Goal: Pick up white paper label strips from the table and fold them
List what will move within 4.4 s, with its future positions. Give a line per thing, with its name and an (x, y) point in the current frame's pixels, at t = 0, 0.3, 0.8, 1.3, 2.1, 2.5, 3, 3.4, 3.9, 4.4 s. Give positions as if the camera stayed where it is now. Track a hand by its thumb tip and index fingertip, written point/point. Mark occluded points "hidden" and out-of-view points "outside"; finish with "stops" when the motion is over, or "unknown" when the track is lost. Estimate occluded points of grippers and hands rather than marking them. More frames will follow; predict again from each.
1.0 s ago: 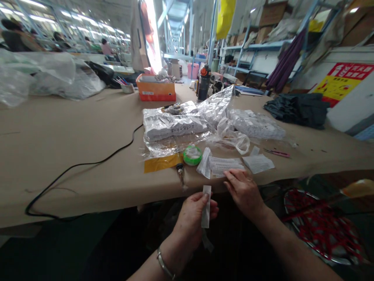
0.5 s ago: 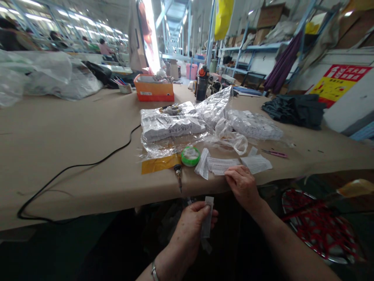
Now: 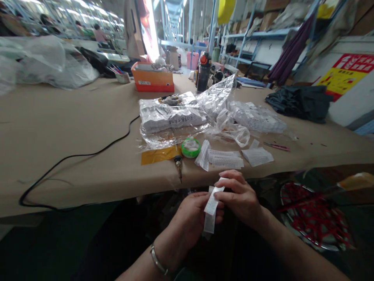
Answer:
white paper label strips: (210, 212) (211, 211) (211, 215) (213, 219) (209, 216) (206, 214) (208, 225) (204, 238) (206, 252) (194, 241)
left hand: (216, 197)/(220, 198) (214, 196)/(218, 198) (220, 202)/(218, 203) (218, 203)/(217, 206) (216, 202)/(215, 204) (212, 201)/(210, 202) (213, 206)/(217, 211) (216, 223)/(217, 232) (223, 235)/(223, 250) (207, 223)/(206, 235)
right hand: (222, 193)/(217, 197) (217, 209)/(213, 212) (216, 217)/(213, 220) (256, 171)/(254, 160) (214, 226)/(207, 228) (211, 225)/(203, 226) (215, 209)/(215, 203) (207, 216)/(208, 214) (216, 246)/(210, 236) (204, 226)/(197, 205)

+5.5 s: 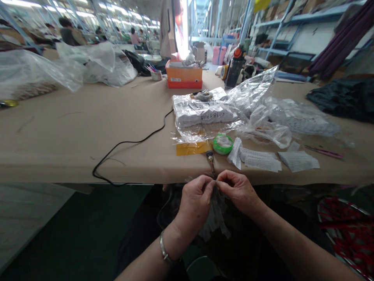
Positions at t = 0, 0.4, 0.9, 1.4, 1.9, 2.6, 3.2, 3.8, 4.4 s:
white paper label strips: hidden hidden hidden hidden (239, 175) (237, 199) (248, 201) (247, 207) (247, 210)
left hand: (214, 183)/(217, 187) (214, 181)/(216, 186) (212, 177)/(215, 183) (208, 193)/(209, 185) (234, 182)/(241, 187) (241, 191)/(242, 193) (252, 192)/(255, 194) (252, 193)/(253, 198) (252, 196)/(253, 203)
right hand: (217, 183)/(219, 187) (218, 180)/(218, 184) (217, 177)/(217, 181) (241, 175)/(239, 164) (247, 190)/(242, 190) (262, 171)/(257, 169) (259, 190)/(254, 193) (285, 182)/(288, 168) (302, 184)/(297, 180)

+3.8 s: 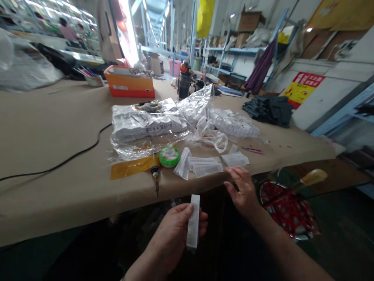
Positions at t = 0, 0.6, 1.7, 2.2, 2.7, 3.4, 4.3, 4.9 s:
white paper label strips: (193, 222) (194, 225) (188, 238) (181, 268) (178, 275) (176, 275) (160, 220) (158, 205)
left hand: (198, 205)/(199, 210) (199, 208)/(200, 215) (193, 217)/(197, 226) (192, 252)/(196, 271) (190, 255)/(191, 278) (188, 250)/(192, 262) (162, 221)/(166, 222) (156, 205)/(160, 207)
right hand: (225, 186)/(225, 172) (235, 185)/(231, 182) (191, 217)/(193, 216) (190, 261)/(176, 239) (184, 258)/(178, 232) (183, 260)/(175, 239) (163, 217)/(167, 219) (162, 202)/(163, 205)

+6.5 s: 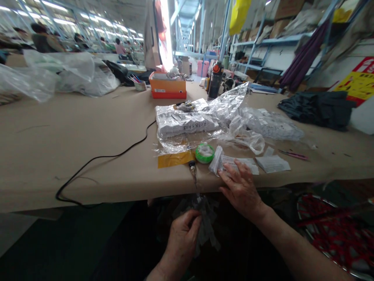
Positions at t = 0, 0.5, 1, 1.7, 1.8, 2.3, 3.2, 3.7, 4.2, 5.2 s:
white paper label strips: hidden (221, 196) (223, 211) (232, 214) (230, 215) (231, 219) (224, 221) (234, 262) (226, 264) (201, 234)
left hand: (202, 216)/(205, 219) (220, 190)/(225, 193) (226, 198)/(227, 199) (239, 204)/(238, 204) (237, 203)/(236, 204) (237, 206)/(235, 208) (232, 208)/(231, 211) (238, 239)/(247, 251) (236, 246)/(240, 263) (210, 221)/(212, 237)
right hand: (222, 184)/(220, 173) (230, 207)/(224, 210) (243, 179)/(238, 175) (235, 221)/(231, 225) (242, 212)/(237, 206) (277, 176)/(271, 171) (229, 239)/(223, 236) (250, 258)/(226, 235) (236, 257)/(217, 227) (203, 217)/(206, 221)

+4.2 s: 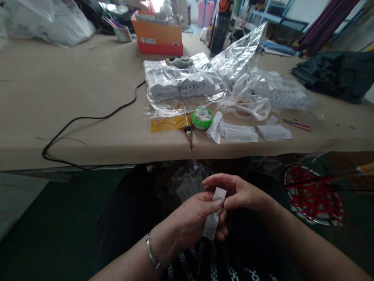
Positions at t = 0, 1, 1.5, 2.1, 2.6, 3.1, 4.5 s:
white paper label strips: (214, 213) (193, 191) (191, 161) (191, 157) hidden hidden hidden
pink tweezers: (297, 124) (297, 124) (297, 124) (297, 124) (297, 124) (289, 122) (201, 147)
left hand: (225, 200)/(227, 212) (202, 180)/(203, 193) (191, 160)/(193, 164) (189, 155)/(192, 161) (190, 163)/(193, 166) (167, 153)/(170, 147) (178, 131)/(191, 126)
right hand: (224, 208)/(209, 185) (196, 177)/(199, 180) (193, 160)/(195, 162) (195, 155)/(195, 158) (202, 164)/(199, 156) (294, 120)/(292, 123) (215, 151)/(206, 151)

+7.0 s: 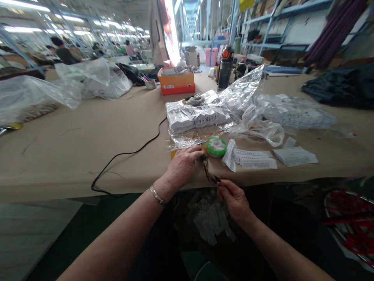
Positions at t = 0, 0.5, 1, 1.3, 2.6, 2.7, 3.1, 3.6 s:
single white paper label strip: hidden hidden hidden hidden hidden hidden (229, 157) (233, 196)
pink tweezers: (217, 181) (213, 184) (213, 194) (228, 199) (343, 148) stops
right hand: (219, 189)/(215, 188) (217, 192)/(212, 188) (216, 197)/(211, 198) (232, 207)/(229, 212) (230, 151)/(225, 144) (241, 153)/(240, 156) (238, 175)/(231, 169) (243, 210)/(238, 214)

